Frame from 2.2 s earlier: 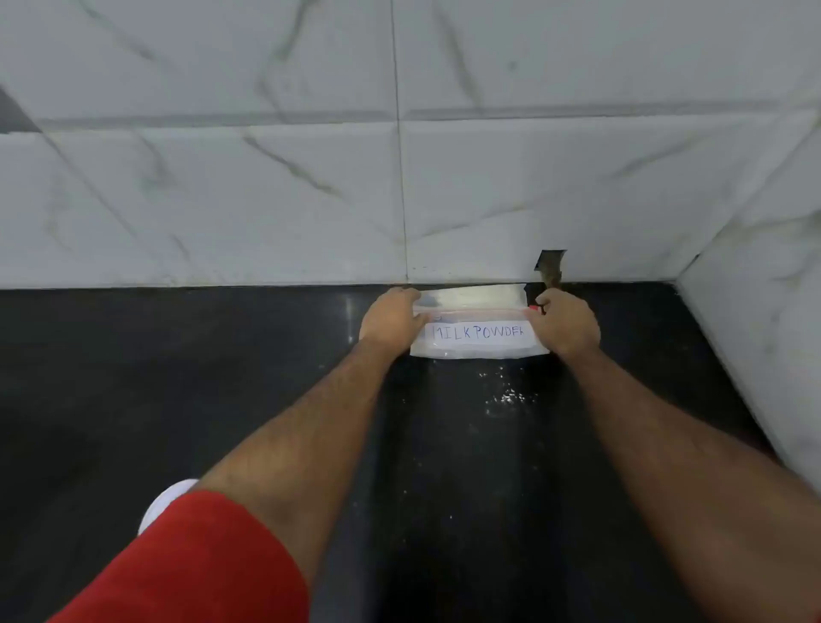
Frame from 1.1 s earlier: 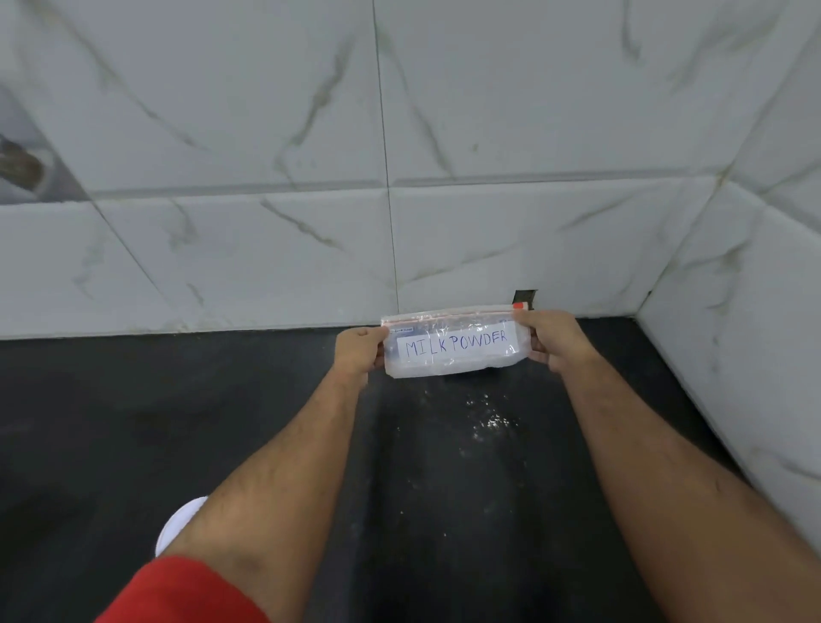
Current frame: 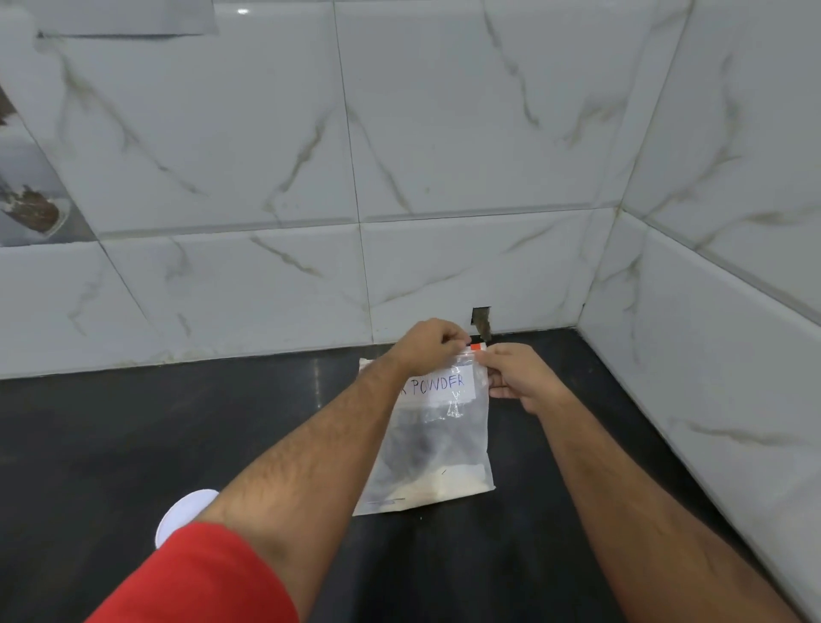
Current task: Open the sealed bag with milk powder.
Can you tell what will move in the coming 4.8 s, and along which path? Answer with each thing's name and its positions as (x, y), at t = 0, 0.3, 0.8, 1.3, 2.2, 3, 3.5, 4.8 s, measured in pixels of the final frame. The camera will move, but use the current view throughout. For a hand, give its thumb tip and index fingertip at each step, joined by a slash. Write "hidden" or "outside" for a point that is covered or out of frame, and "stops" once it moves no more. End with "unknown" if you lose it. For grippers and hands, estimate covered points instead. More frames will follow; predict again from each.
clear zip bag labeled milk powder: (434, 434) (427, 426) (429, 425) (427, 427) (423, 422) (423, 417) (428, 413) (439, 402)
left hand: (461, 344)/(466, 343) (461, 342)/(466, 341) (471, 337)/(468, 343) (465, 340)/(464, 347) (435, 341)/(434, 347) (394, 343)/(393, 349) (355, 346)/(354, 351) (414, 342)/(416, 355)
right hand: (473, 353)/(475, 363) (481, 345)/(480, 350) (479, 342)/(475, 345) (476, 345)/(477, 349) (455, 344)/(456, 350) (474, 345)/(473, 350) (480, 345)/(482, 351) (432, 348)/(452, 359)

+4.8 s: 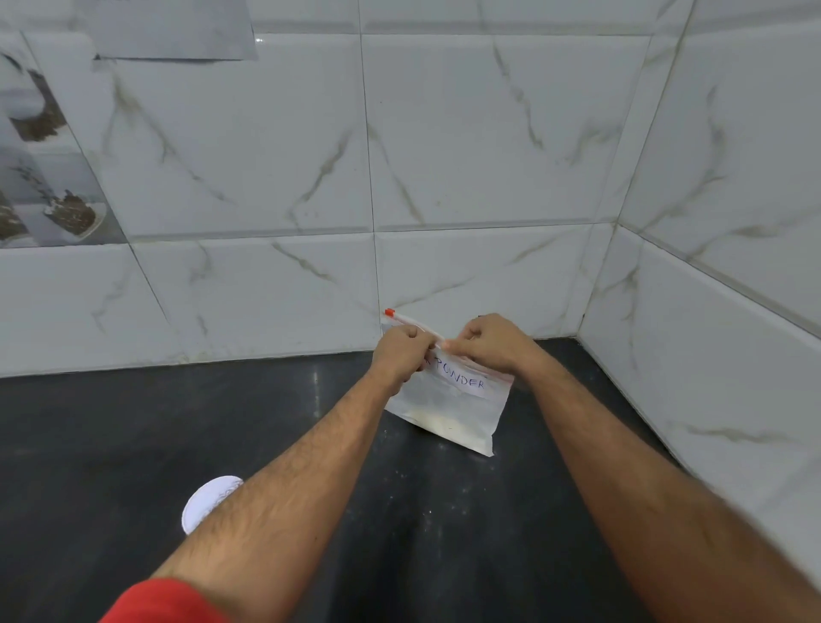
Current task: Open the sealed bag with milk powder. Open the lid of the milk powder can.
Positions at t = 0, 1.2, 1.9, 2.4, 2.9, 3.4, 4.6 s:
clear zip bag labeled milk powder: (452, 396) (431, 377) (445, 382) (447, 382) (449, 379) (451, 372) (451, 372)
clear jar with milk powder label: hidden hidden hidden hidden hidden (223, 541) (309, 440)
round white jar lid: (208, 502) (208, 502) (208, 502) (208, 502) (208, 502) (208, 502) (299, 397)
left hand: (428, 339)/(430, 351) (392, 317)/(381, 330) (411, 339)/(401, 352) (429, 331)/(405, 350) (405, 350)/(393, 357) (274, 405)/(268, 409) (278, 364)/(308, 389)
right hand: (446, 345)/(464, 356) (480, 328)/(477, 337) (487, 343)/(481, 347) (454, 335)/(468, 343) (458, 326)/(460, 328) (329, 399)/(330, 388) (292, 460)/(325, 413)

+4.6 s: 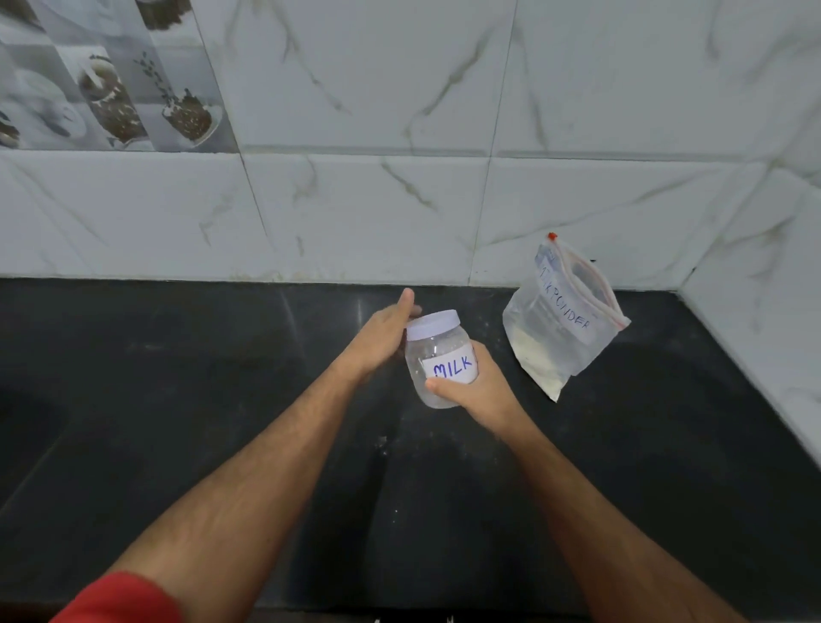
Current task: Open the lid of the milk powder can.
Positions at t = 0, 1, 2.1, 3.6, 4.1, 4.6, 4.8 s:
clear jar with milk powder label: (441, 366) (500, 337) (499, 342) (498, 344) (489, 348) stops
round white jar lid: (432, 324) (496, 287) (492, 301) (491, 301) (481, 305) (455, 319) (424, 329)
left hand: (413, 289)/(431, 317) (527, 279)/(507, 274) (482, 306)/(470, 284) (489, 301)/(483, 280) (502, 329)/(494, 295) (480, 302)/(473, 314) (429, 300)/(432, 318)
right hand: (420, 383)/(444, 342) (466, 346)/(503, 306) (472, 355)/(502, 316) (469, 361)/(505, 313) (462, 371)/(495, 320) (461, 385)/(494, 332) (461, 382)/(494, 339)

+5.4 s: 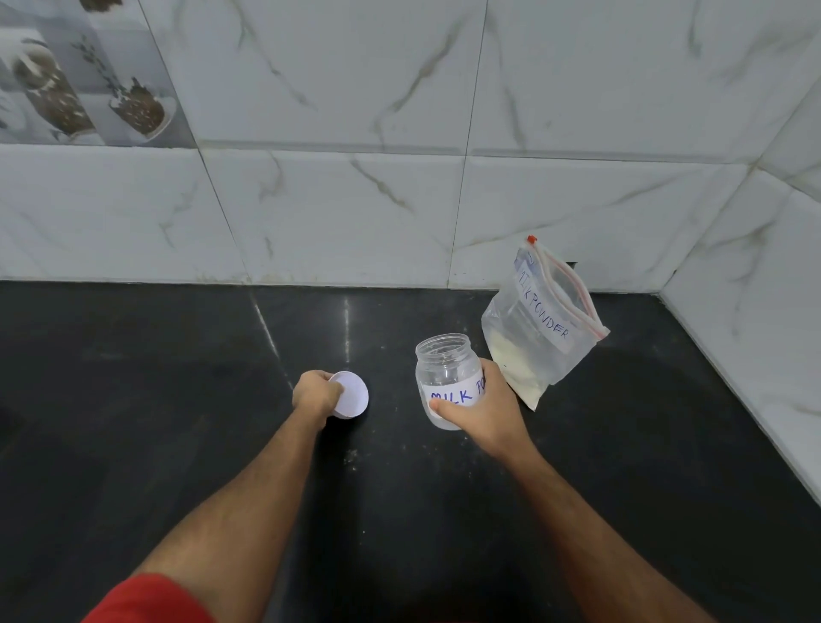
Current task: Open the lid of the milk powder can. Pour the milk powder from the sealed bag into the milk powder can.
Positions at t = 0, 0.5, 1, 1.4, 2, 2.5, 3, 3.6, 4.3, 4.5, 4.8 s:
clear zip bag labeled milk powder: (541, 324) (541, 324) (541, 324) (541, 324) (541, 324) (545, 330) (543, 332) (549, 313) (541, 347) stops
clear jar with milk powder label: (450, 382) (449, 387) (404, 372) (389, 378) (403, 379) stops
left hand: (333, 392)/(337, 384) (336, 391)/(324, 375) (374, 384)/(387, 364) (360, 392)/(373, 368) (402, 315)/(409, 307) (535, 269)/(532, 266) (565, 265)/(537, 263) (509, 265)/(516, 267) (561, 374)/(510, 276) (529, 357)/(499, 282) (517, 339)/(496, 303)
right hand: (428, 407)/(455, 363) (430, 412)/(460, 367) (391, 403)/(418, 360) (376, 412)/(403, 366) (464, 337)/(469, 320) (613, 257)/(606, 262) (578, 288)/(575, 293) (603, 251)/(586, 252) (563, 295)/(552, 304) (570, 299)/(560, 308) (566, 297)/(568, 308)

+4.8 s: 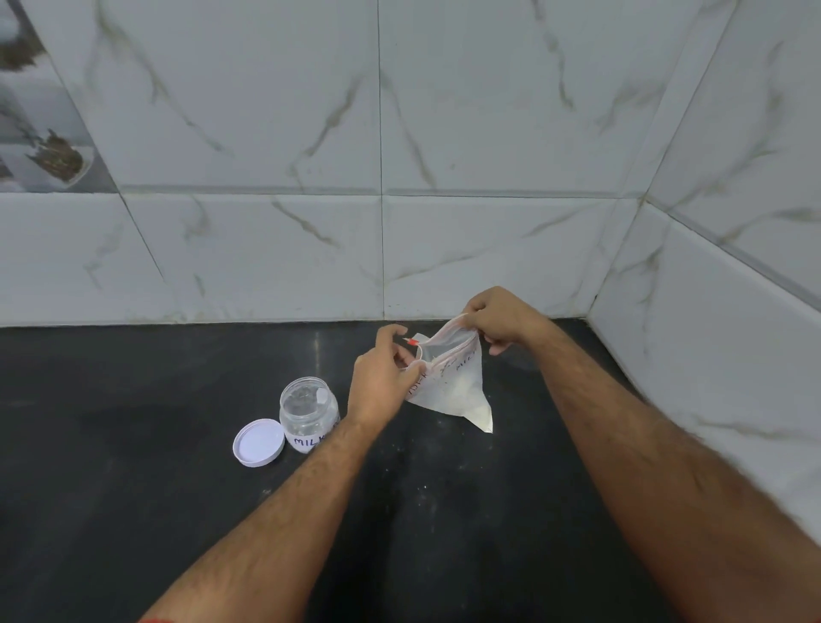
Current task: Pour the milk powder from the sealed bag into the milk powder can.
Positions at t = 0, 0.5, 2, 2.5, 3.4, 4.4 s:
clear zip bag labeled milk powder: (452, 376) (446, 380) (423, 317) (412, 324) (439, 318) (356, 317)
left hand: (423, 366)/(404, 332) (425, 345)/(419, 352) (354, 312)/(348, 307) (352, 311)/(346, 312) (417, 266)/(412, 273) (305, 317)/(305, 316)
right hand: (468, 323)/(469, 333) (473, 314)/(471, 320) (486, 268)/(490, 274) (477, 277)/(478, 282) (464, 373)/(449, 396) (433, 321)/(420, 313)

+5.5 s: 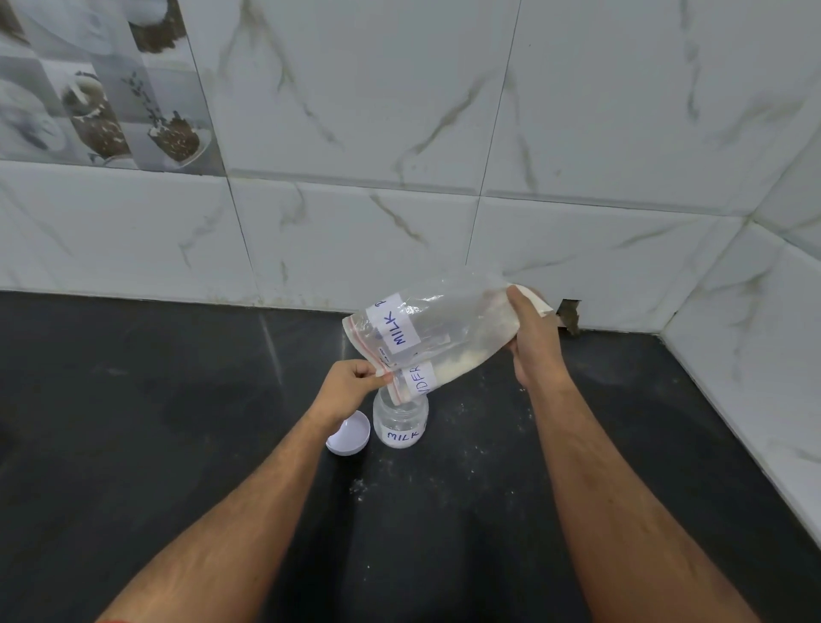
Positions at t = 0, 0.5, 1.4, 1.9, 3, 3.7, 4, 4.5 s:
clear zip bag labeled milk powder: (436, 334) (426, 333) (432, 335) (431, 338) (411, 331) (408, 333) (410, 333) (419, 333)
left hand: (396, 375)/(377, 388) (388, 383)/(390, 378) (387, 386)/(389, 392) (387, 387)/(390, 390) (386, 388)/(390, 384) (386, 389)/(389, 384) (387, 388)/(391, 383) (389, 386)/(395, 377)
right hand: (508, 291)/(499, 285) (484, 282)/(475, 279) (571, 294)/(481, 286) (567, 299)/(498, 286) (485, 315)/(436, 310) (429, 316)/(417, 314) (414, 334)/(414, 320) (427, 326)/(426, 313)

